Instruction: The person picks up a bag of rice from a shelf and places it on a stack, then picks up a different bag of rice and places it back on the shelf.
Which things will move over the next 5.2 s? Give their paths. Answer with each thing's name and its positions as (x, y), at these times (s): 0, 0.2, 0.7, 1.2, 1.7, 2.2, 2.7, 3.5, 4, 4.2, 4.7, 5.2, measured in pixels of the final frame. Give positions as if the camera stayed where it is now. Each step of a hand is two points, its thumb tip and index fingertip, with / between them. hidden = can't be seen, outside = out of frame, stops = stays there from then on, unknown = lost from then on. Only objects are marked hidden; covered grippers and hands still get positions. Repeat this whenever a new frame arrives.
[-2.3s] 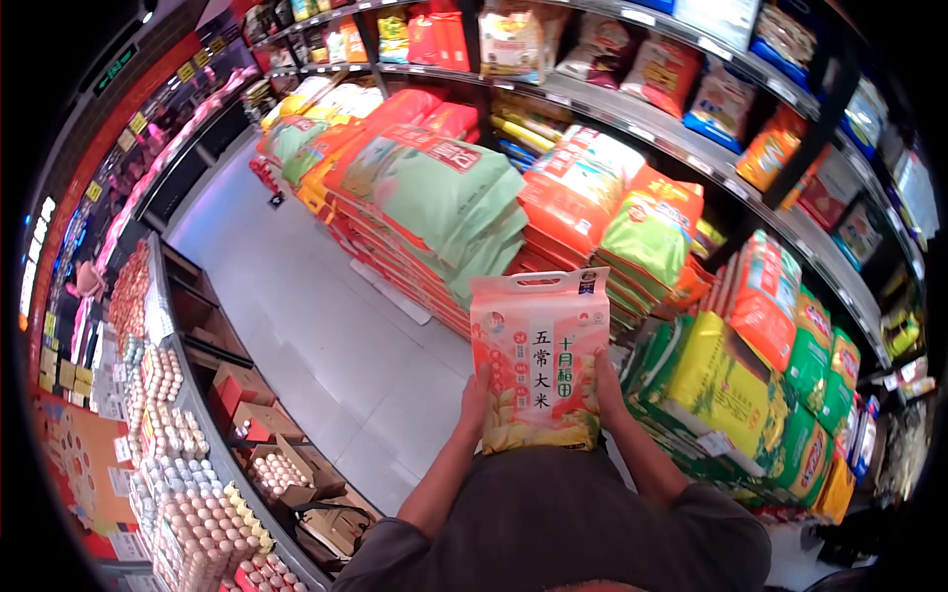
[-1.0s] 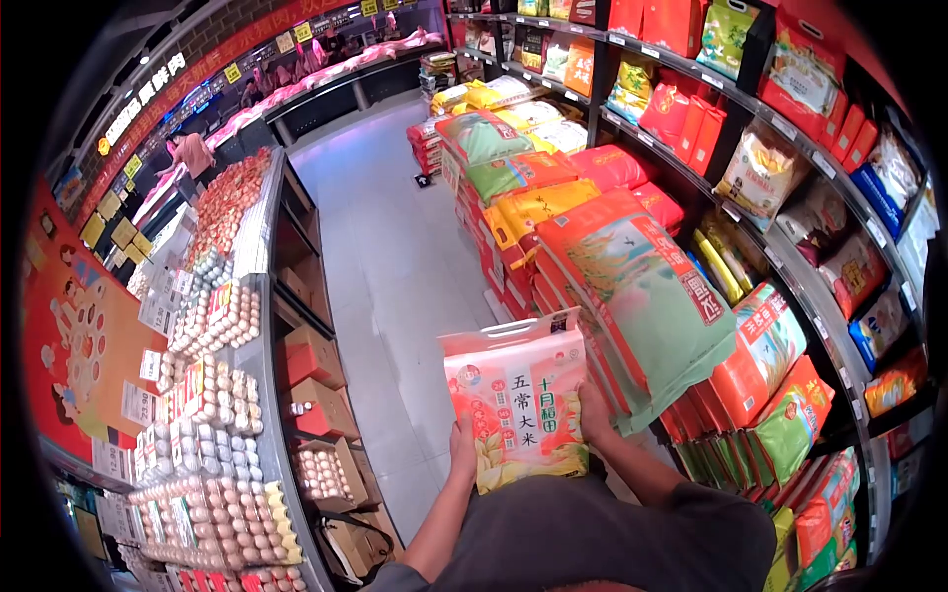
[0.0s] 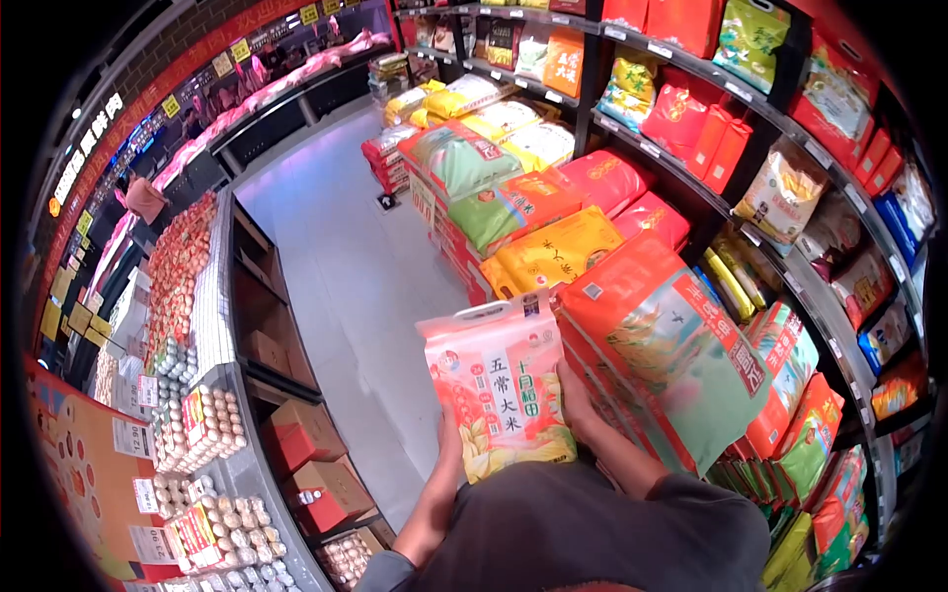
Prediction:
pink rice bag with handle: (499, 391) (481, 361) (428, 292) (384, 247) (379, 188) (393, 163) (387, 145) (359, 125) (389, 102) (405, 97) (429, 77) (480, 1)
left hand: (443, 399)/(461, 394) (428, 373)/(451, 367) (377, 299)/(394, 306) (345, 252)/(364, 261) (346, 192)/(361, 199) (362, 162)/(374, 169) (362, 141)/(371, 149) (339, 124)/(349, 131) (377, 102)/(381, 110) (392, 90)/(394, 95) (420, 69)/(424, 66) (461, 6)/outside
right hand: (564, 360)/(542, 373) (545, 332)/(523, 341) (475, 259)/(458, 267) (419, 218)/(411, 229) (404, 165)/(406, 177) (426, 145)/(420, 156) (414, 131)/(410, 140) (382, 112)/(374, 118) (398, 91)/(396, 98) (415, 96)/(416, 105) (437, 78)/(443, 83) (487, 6)/(494, 4)

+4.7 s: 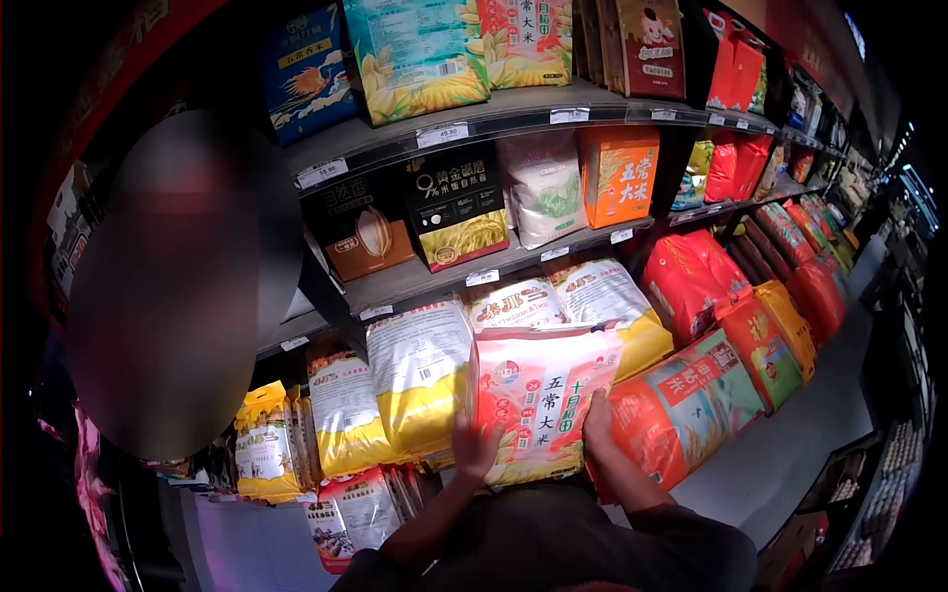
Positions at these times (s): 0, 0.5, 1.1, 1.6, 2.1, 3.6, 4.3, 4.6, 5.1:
pink rice bag with handle: (541, 406) (591, 106) (547, 28) (530, 29) (532, 26) (530, 52) stops
left hand: (503, 420)/(481, 406) (532, 133)/(504, 100) (537, 31)/(499, 3) (522, 51)/(516, 19) (517, 64)/(510, 34) (477, 460)/(477, 449) (492, 530)/(496, 526) (546, 501)/(548, 497) (659, 531)/(661, 519)
right hand: (598, 384)/(584, 379) (648, 124)/(650, 113) (605, 12)/(592, 17) (574, 22)/(592, 14) (561, 61)/(574, 35) (616, 401)/(627, 386) (638, 479)/(659, 457) (643, 502)/(646, 490) (678, 568)/(676, 569)

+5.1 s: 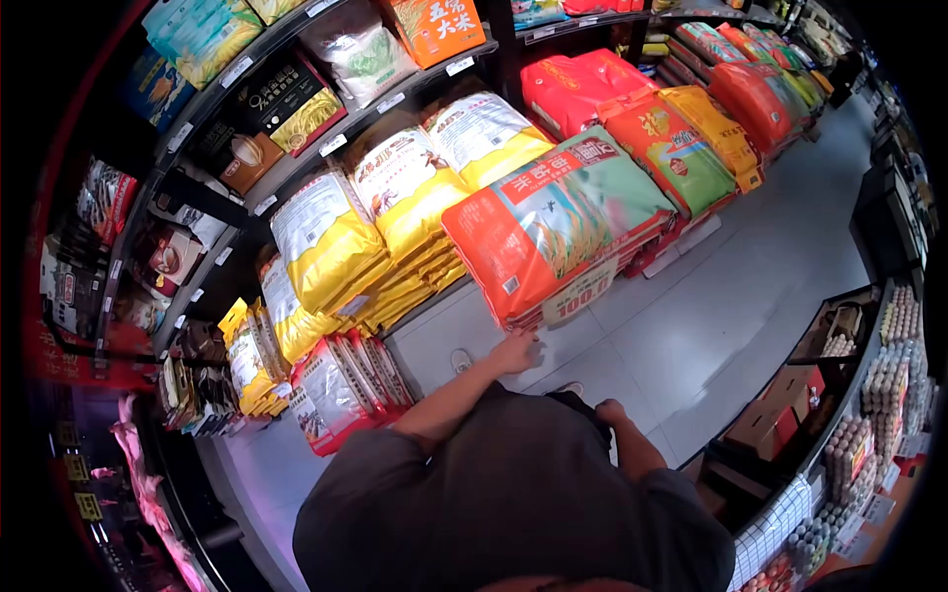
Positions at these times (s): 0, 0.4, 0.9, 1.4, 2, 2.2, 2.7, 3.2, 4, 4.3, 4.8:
left hand: (530, 347)/(534, 334) (542, 277)/(538, 253) (548, 206)/(535, 186) (594, 158)/(578, 140) (599, 138)/(588, 131) (604, 137)/(591, 130) (689, 145)/(672, 131) (729, 145)/(719, 129) (780, 87)/(777, 75) (796, 93)/(791, 80) (793, 84)/(786, 72)
right hand: (598, 404)/(598, 406) (628, 383)/(627, 385) (657, 378)/(656, 380) (694, 301)/(693, 305) (691, 261)/(689, 260) (728, 263)/(726, 260) (772, 308)/(771, 307) (788, 260)/(784, 260) (816, 225)/(814, 227) (807, 185)/(805, 186) (812, 176)/(807, 179)

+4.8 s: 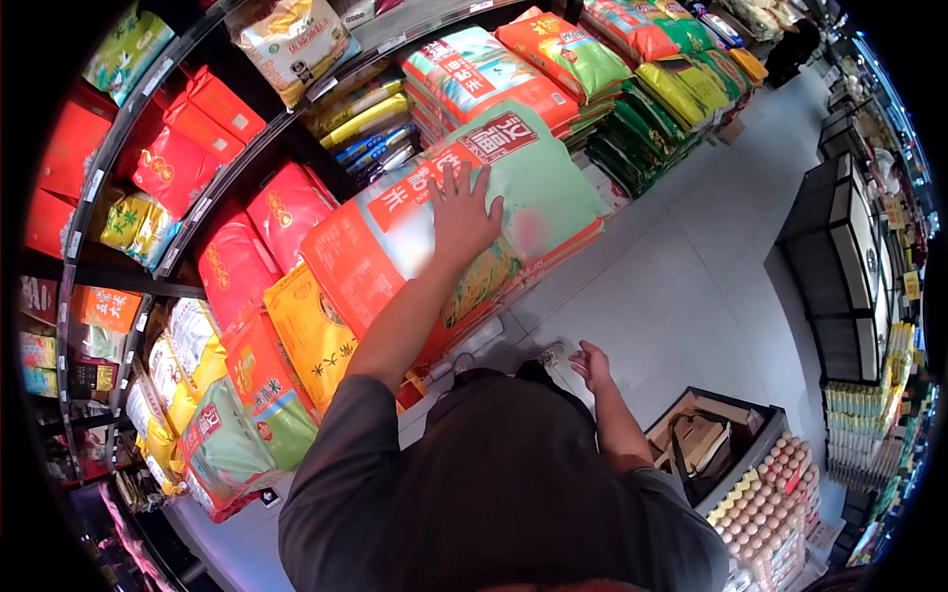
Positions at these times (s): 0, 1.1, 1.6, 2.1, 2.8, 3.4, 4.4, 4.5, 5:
left hand: (498, 195)/(484, 163) (523, 157)/(515, 136) (537, 151)/(534, 136) (536, 131)/(531, 127) (455, 116)/(440, 126) (466, 103)/(442, 124) (485, 104)/(467, 120) stops
right hand: (584, 340)/(577, 340) (611, 354)/(607, 355) (614, 337)/(610, 339) (620, 342)/(617, 344) (664, 276)/(662, 281) (672, 261)/(669, 263) (665, 246)/(662, 247) stops

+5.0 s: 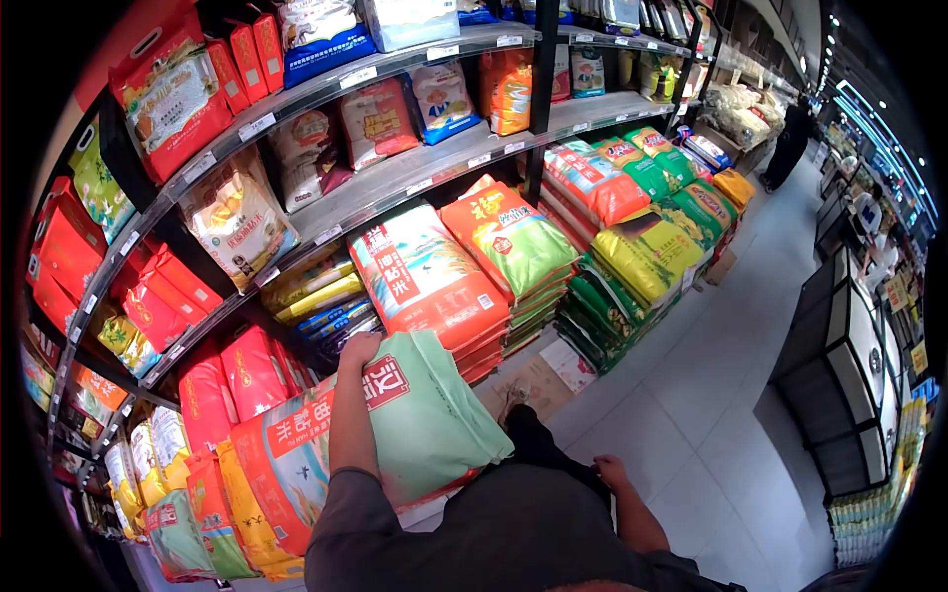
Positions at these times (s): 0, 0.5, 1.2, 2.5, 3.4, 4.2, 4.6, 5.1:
orange and green rice bag: (508, 237) (508, 237) (508, 237) (508, 237) (508, 237) (505, 223) (506, 210) (504, 203)
left hand: (379, 332)/(374, 337) (378, 331)/(375, 335) (379, 326)/(376, 332) (433, 325)/(408, 322) (417, 324)/(399, 331) (520, 288)/(508, 298) (519, 274)/(514, 287) (519, 277)/(512, 288)
right hand: (596, 457)/(593, 455) (615, 472)/(612, 475) (626, 453)/(624, 460) (656, 410)/(659, 417) (562, 256)/(564, 266) (563, 257)/(571, 262) (560, 245)/(562, 253) (560, 251)/(564, 259)

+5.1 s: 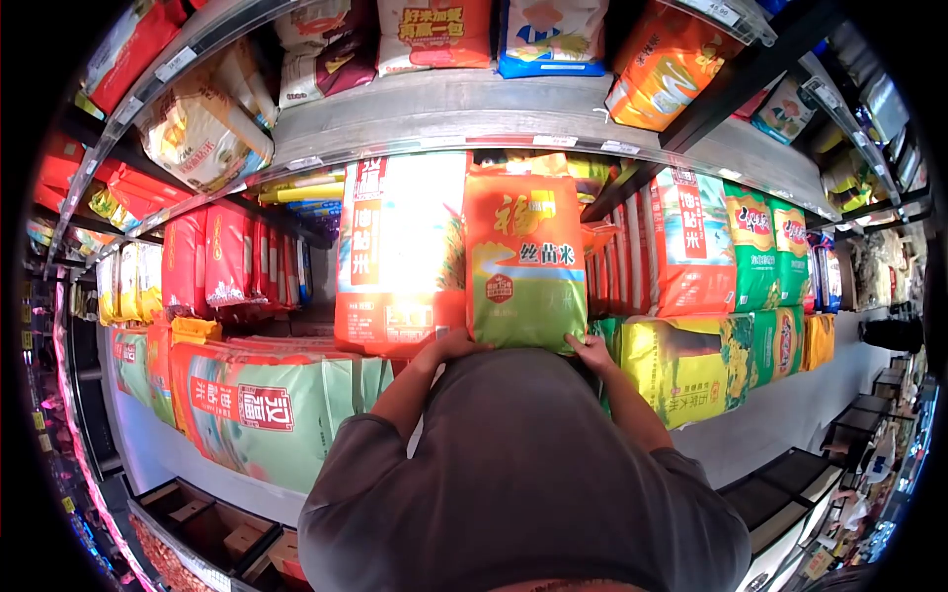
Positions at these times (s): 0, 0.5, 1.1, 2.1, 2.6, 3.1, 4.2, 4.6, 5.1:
left hand: (491, 345)/(482, 339) (469, 306)/(467, 296) unknown
right hand: (568, 334)/(567, 342) (592, 307)/(593, 301) unknown

